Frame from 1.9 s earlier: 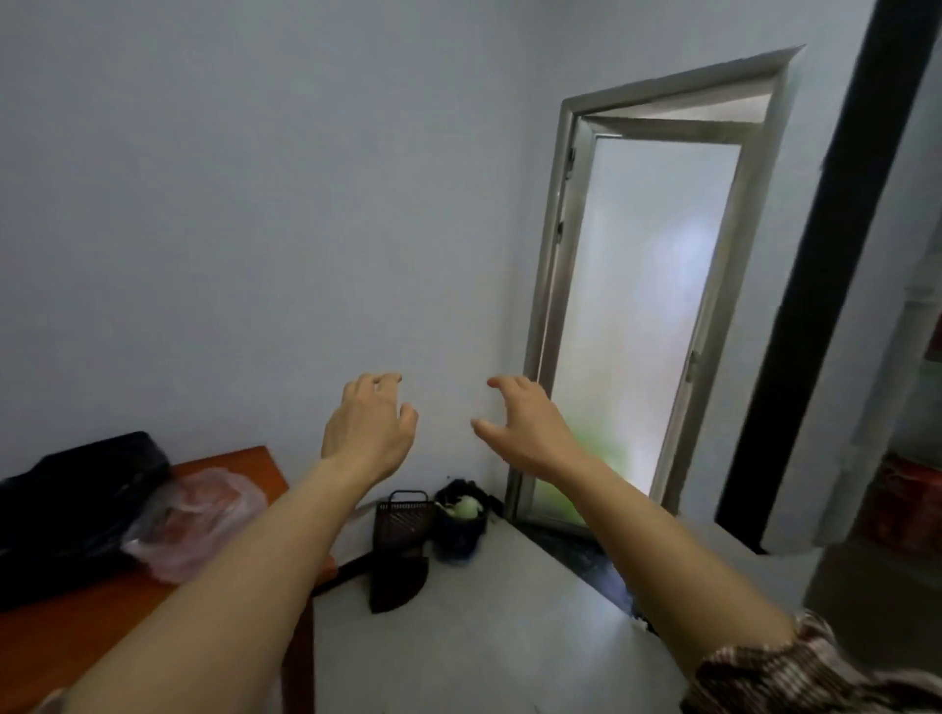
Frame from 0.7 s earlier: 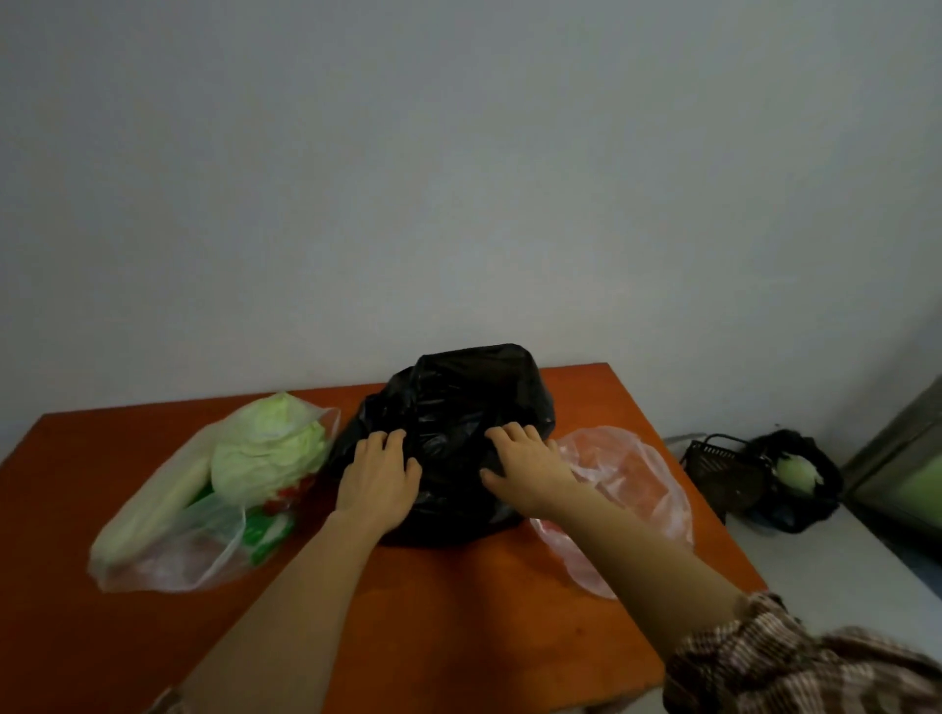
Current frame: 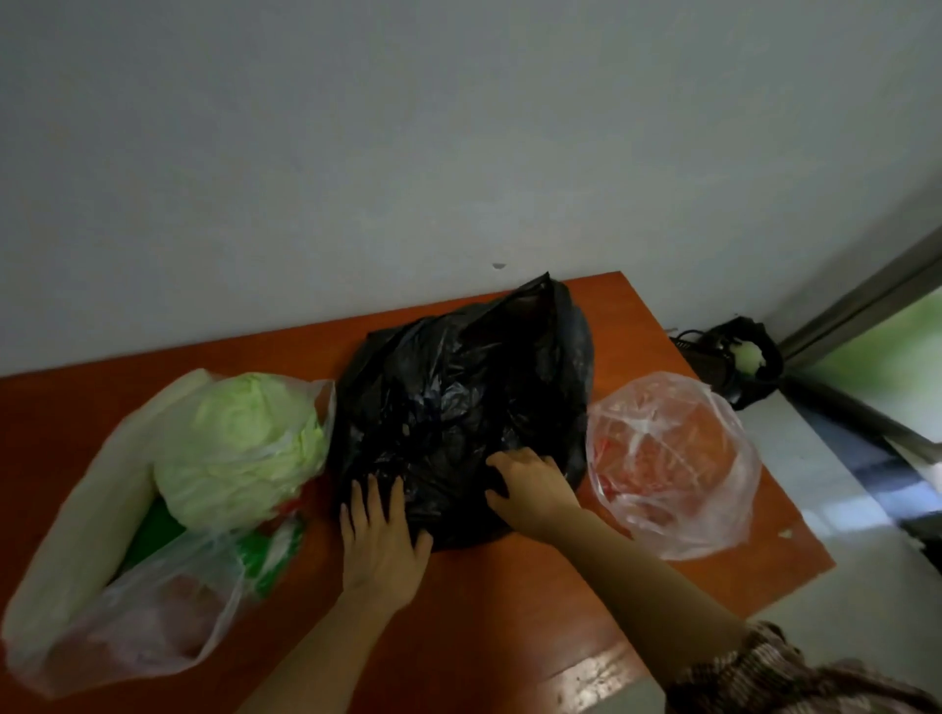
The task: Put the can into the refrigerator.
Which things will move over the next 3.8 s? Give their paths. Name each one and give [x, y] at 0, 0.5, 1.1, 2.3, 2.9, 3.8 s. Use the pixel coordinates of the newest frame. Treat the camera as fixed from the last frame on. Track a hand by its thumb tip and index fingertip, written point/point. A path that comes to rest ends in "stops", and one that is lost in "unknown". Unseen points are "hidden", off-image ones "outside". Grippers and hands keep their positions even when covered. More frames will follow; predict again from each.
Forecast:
blue drink can: hidden hidden [520, 508] [764, 524] hidden hidden
left hand: [426, 518]/[393, 469] [463, 509]/[429, 461] [476, 534]/[443, 471] [569, 460]/[558, 433] outside unknown
right hand: [487, 484]/[488, 455] [507, 503]/[523, 462] [523, 497]/[514, 475] [739, 538]/[783, 475] unknown

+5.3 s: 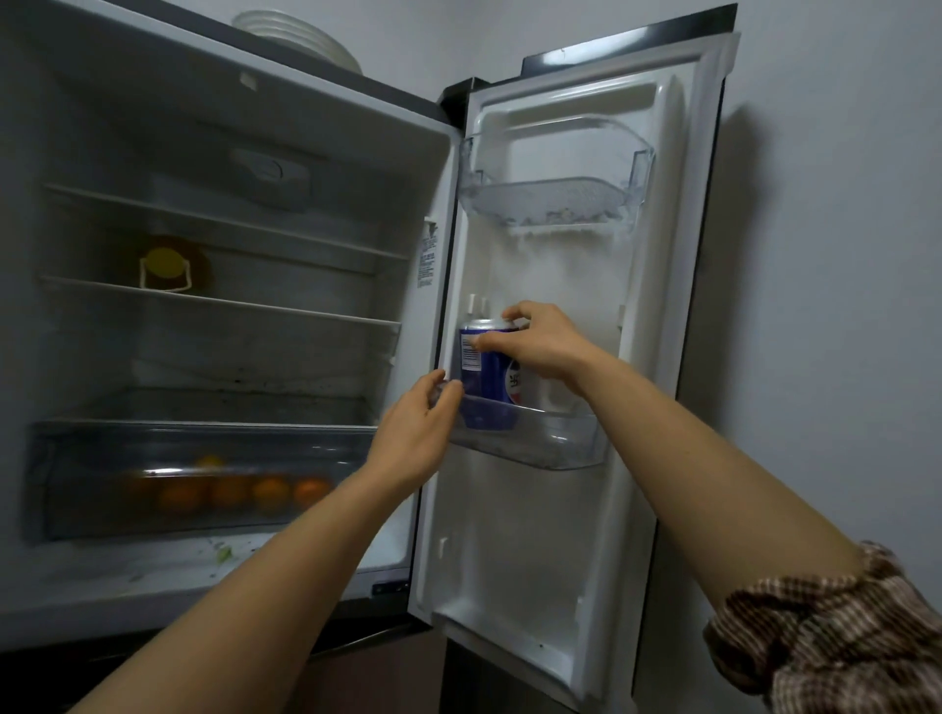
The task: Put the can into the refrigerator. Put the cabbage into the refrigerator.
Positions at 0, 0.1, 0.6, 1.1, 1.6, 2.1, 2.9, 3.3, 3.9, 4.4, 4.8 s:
left hand: [456, 375]/[445, 358] [456, 373]/[442, 355] [161, 467]/[160, 431] unknown
right hand: [470, 340]/[496, 319] [469, 340]/[496, 316] [260, 403]/[289, 359] unknown

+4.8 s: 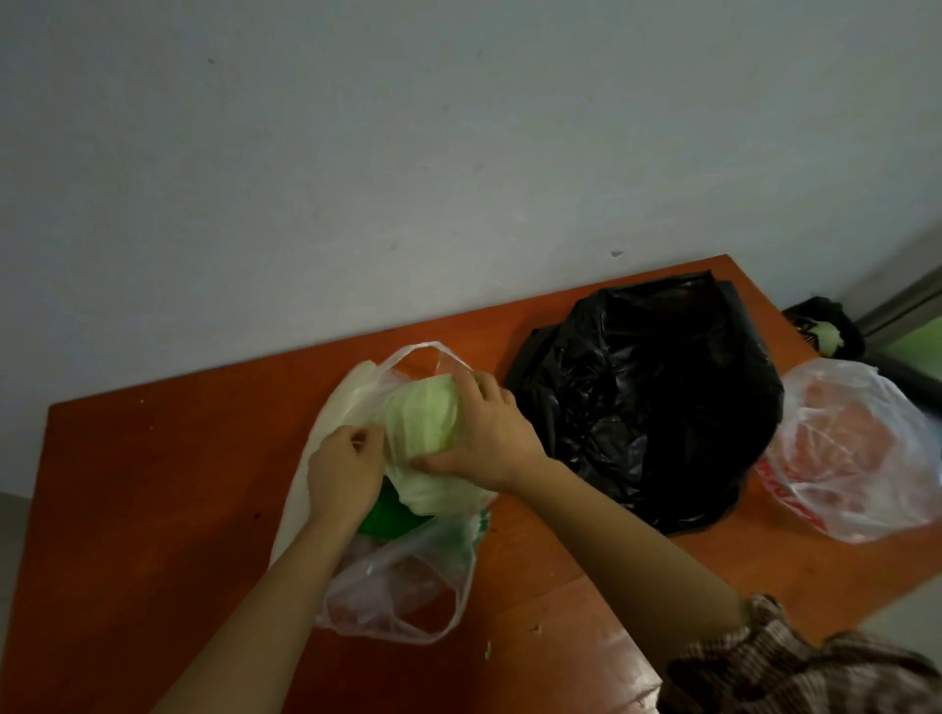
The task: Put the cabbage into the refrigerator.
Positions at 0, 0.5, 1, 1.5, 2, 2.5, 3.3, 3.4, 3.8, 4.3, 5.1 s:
green cabbage: [439, 445] [463, 462] [471, 461] [523, 436] outside hidden hidden hidden hidden hidden hidden
clear plastic bag with red print: [391, 515] [429, 517] stops
left hand: [372, 421]/[378, 455] [421, 410]/[428, 422] [447, 411]/[436, 415] [521, 378]/[491, 348] outside unknown
right hand: [411, 461]/[453, 361] [469, 470]/[505, 408] [485, 450]/[525, 401] [589, 416]/[614, 366] outside unknown

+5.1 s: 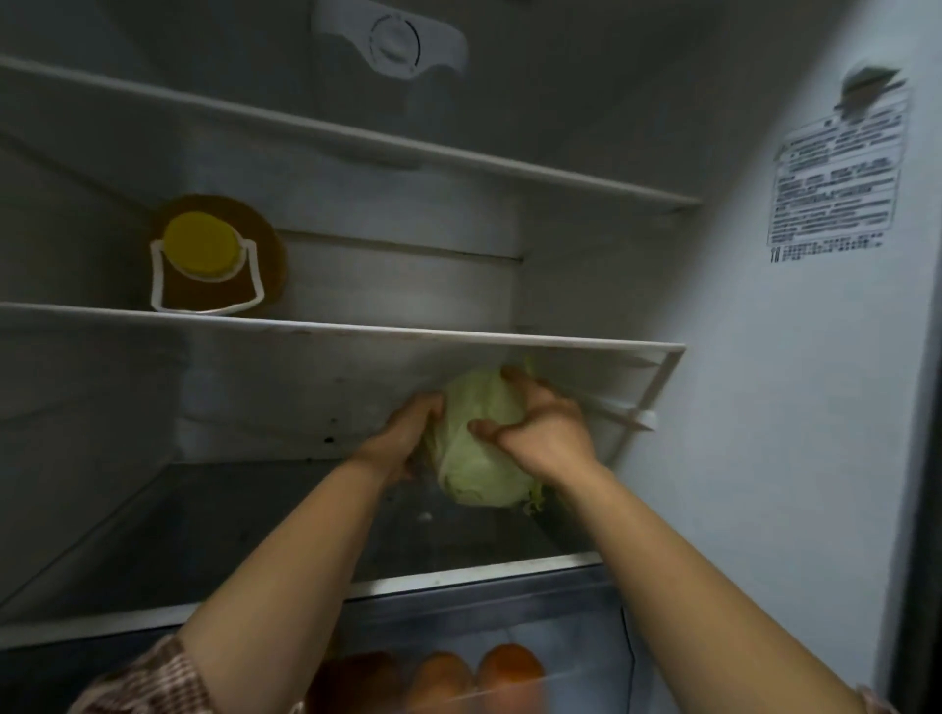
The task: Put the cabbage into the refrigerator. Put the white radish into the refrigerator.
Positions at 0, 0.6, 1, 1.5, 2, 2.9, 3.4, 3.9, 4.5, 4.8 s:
green cabbage: [484, 437] [471, 426] [485, 426] [469, 418] stops
left hand: [442, 408]/[450, 426] [446, 445]/[438, 444] [469, 457]/[445, 415] [472, 486]/[447, 449] unknown
right hand: [467, 423]/[502, 365] [511, 426]/[504, 406] [523, 455]/[517, 433] [517, 519]/[541, 477] unknown

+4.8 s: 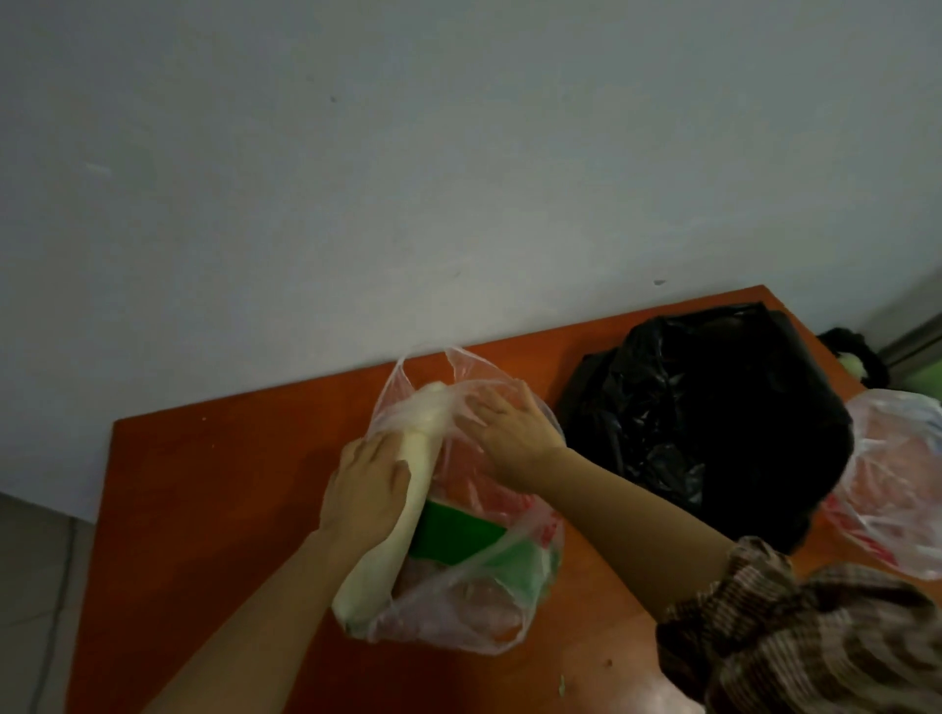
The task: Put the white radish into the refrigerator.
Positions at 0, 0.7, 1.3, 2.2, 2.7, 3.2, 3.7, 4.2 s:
white radish: [397, 508] [392, 502] [393, 491] [570, 379] outside hidden hidden hidden
clear plastic bag with red print: [453, 508] [446, 505] [441, 507] [475, 548] [475, 548] hidden hidden hidden
left hand: [403, 459]/[396, 433] [340, 567]/[359, 556] [333, 539]/[349, 491] [567, 452]/[545, 370] outside unknown
right hand: [474, 449]/[452, 406] [409, 522]/[357, 494] [417, 512]/[363, 463] [567, 402]/[580, 345] outside unknown

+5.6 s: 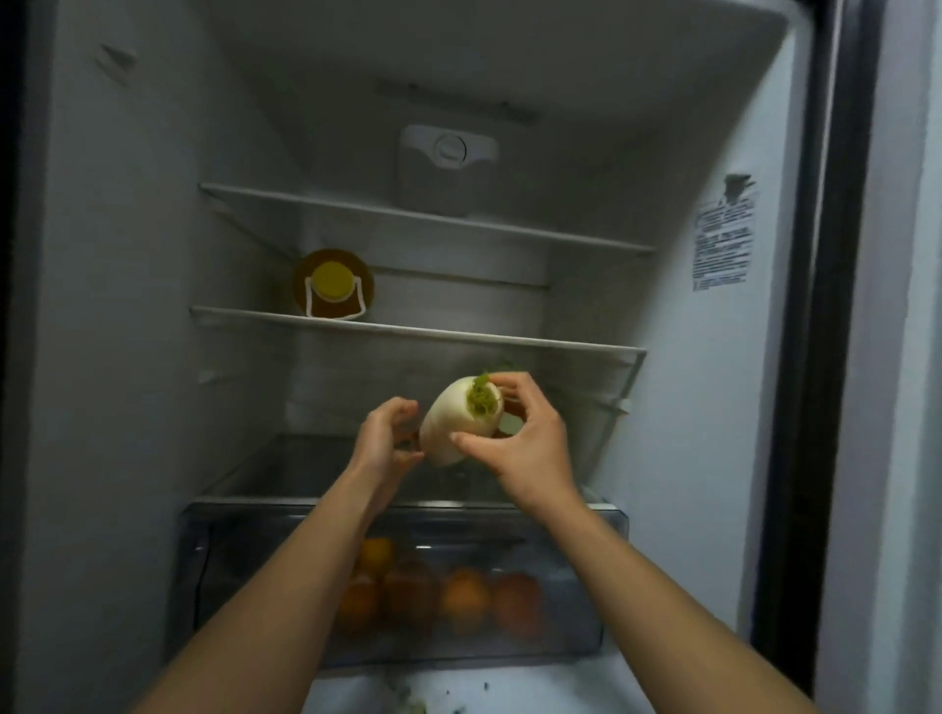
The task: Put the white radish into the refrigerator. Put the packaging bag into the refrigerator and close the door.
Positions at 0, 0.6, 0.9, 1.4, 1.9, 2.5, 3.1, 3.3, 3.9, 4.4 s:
white radish: [459, 420] [436, 443] [431, 459] [427, 451] [412, 500] [412, 500] hidden hidden hidden hidden
left hand: [410, 407]/[424, 410] [428, 420]/[435, 423] [418, 432]/[428, 432] [413, 443]/[420, 446] [374, 627]/[370, 581] unknown
right hand: [451, 440]/[479, 387] [436, 478]/[442, 436] [443, 481]/[434, 438] [457, 494]/[458, 450] [480, 711]/[480, 607] unknown

